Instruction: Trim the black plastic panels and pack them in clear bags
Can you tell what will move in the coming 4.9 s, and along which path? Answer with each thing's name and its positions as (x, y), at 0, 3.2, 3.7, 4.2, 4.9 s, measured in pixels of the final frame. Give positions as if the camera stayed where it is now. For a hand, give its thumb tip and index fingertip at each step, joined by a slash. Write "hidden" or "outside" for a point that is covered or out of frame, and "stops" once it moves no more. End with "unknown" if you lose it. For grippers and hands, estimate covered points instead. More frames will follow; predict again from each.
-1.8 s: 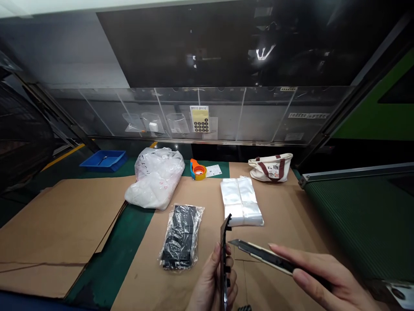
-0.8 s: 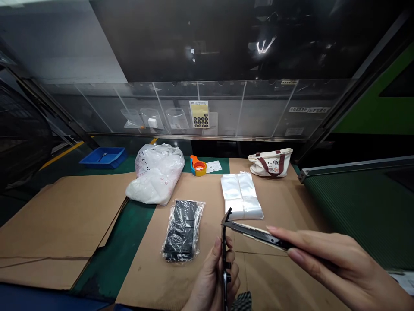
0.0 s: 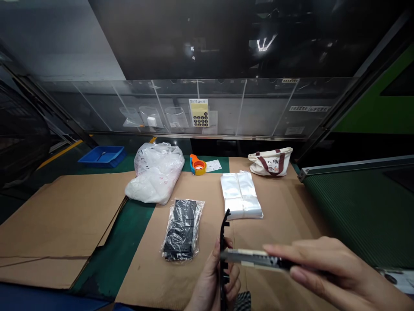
black vented plastic panel: (223, 261) hidden (246, 248) (267, 241) (292, 224)

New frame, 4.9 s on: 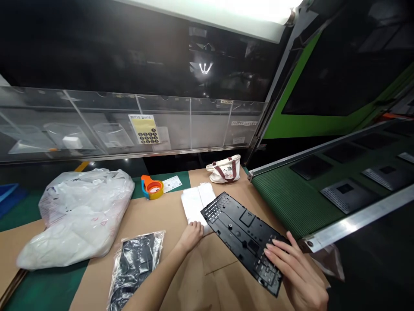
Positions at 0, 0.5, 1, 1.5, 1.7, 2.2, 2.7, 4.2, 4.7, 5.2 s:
black vented plastic panel: (245, 238) (237, 233) (230, 239) (230, 239) (230, 239) (221, 249) (220, 245) hidden (225, 248) (204, 269)
clear plastic bag: (196, 206) (196, 206) (196, 206) (196, 206) (198, 210) (202, 211) (202, 211) (200, 213) (195, 216) (176, 250)
left hand: (199, 231)/(202, 232) (198, 227)/(200, 228) (197, 230)/(204, 223) (197, 225)/(198, 226) (201, 227)/(197, 227) (199, 221)/(197, 223) (198, 221)/(195, 225) (198, 238)/(203, 230) (203, 235)/(200, 228) (209, 243)/(210, 248)
right hand: (283, 269)/(268, 255) (249, 254)/(249, 249) (240, 255)/(240, 253) (240, 254)/(241, 252) (241, 256)/(241, 251) (232, 266)/(233, 261) (229, 264)/(232, 258) unknown

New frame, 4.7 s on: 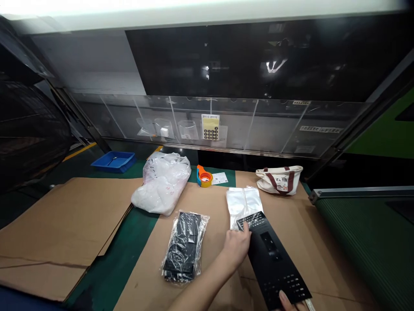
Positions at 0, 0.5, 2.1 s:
black vented plastic panel: (272, 257) (248, 264) (208, 245)
clear plastic bag: (246, 212) (226, 233) (209, 241)
left hand: (249, 233)/(246, 225) (257, 244)/(257, 249) (214, 272)/(216, 256)

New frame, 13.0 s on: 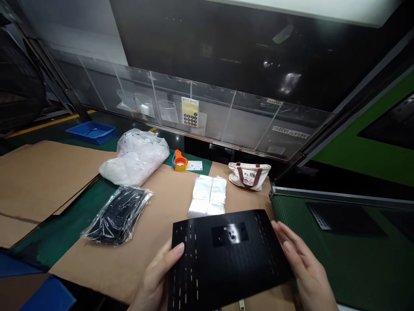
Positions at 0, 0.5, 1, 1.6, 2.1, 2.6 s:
black vented plastic panel: (230, 257) (238, 246) (213, 251) (258, 236) (258, 243) (248, 239)
left hand: (185, 243)/(193, 225) (183, 228)/(187, 212) (165, 232)/(169, 204) (202, 207)/(205, 203) (197, 213)/(205, 210) (199, 206)/(200, 209)
right hand: (282, 243)/(278, 226) (285, 251)/(273, 245) (271, 304)/(254, 255) (278, 269)/(269, 253) (272, 274)/(266, 264) (260, 265)/(256, 259)

